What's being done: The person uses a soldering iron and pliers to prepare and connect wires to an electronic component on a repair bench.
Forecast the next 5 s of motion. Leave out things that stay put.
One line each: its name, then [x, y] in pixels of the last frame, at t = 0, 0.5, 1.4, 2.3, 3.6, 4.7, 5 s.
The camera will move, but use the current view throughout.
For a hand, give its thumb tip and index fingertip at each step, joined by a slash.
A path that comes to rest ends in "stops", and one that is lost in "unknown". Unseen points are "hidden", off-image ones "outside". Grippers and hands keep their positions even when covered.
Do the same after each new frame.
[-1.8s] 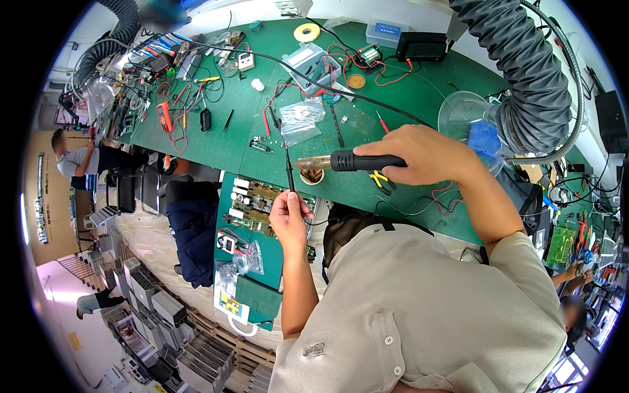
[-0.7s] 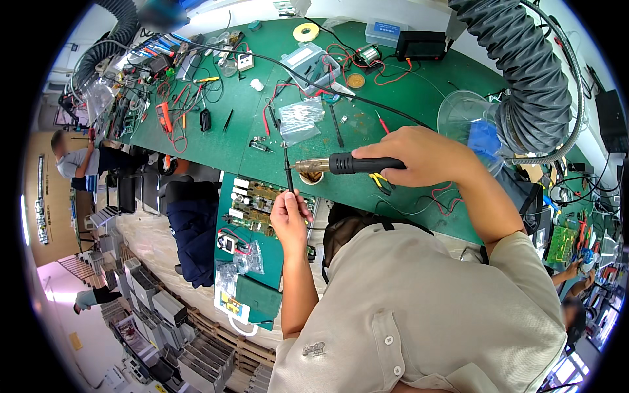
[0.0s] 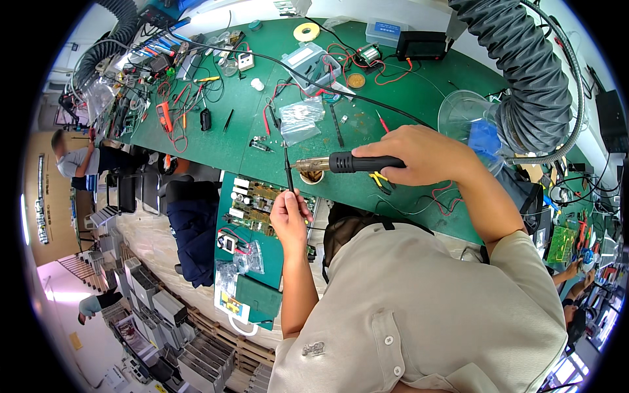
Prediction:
black hot air gun: [349, 163] [350, 160] [352, 147] [352, 157] [353, 148] stops
right hand: [393, 170]/[360, 155] [393, 167]/[361, 152] [397, 158]/[366, 139] [396, 166]/[365, 150] [398, 156]/[369, 140] unknown

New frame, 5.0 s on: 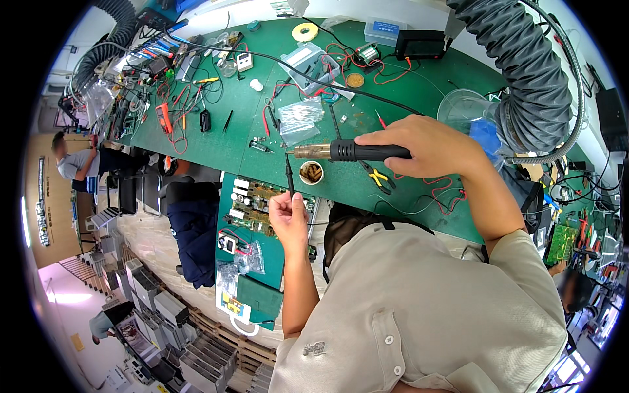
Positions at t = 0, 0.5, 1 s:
black test probe: [290, 182] [286, 193] [285, 211]
left hand: [296, 194]/[292, 196] [291, 202]/[288, 194] [291, 212]/[288, 205]

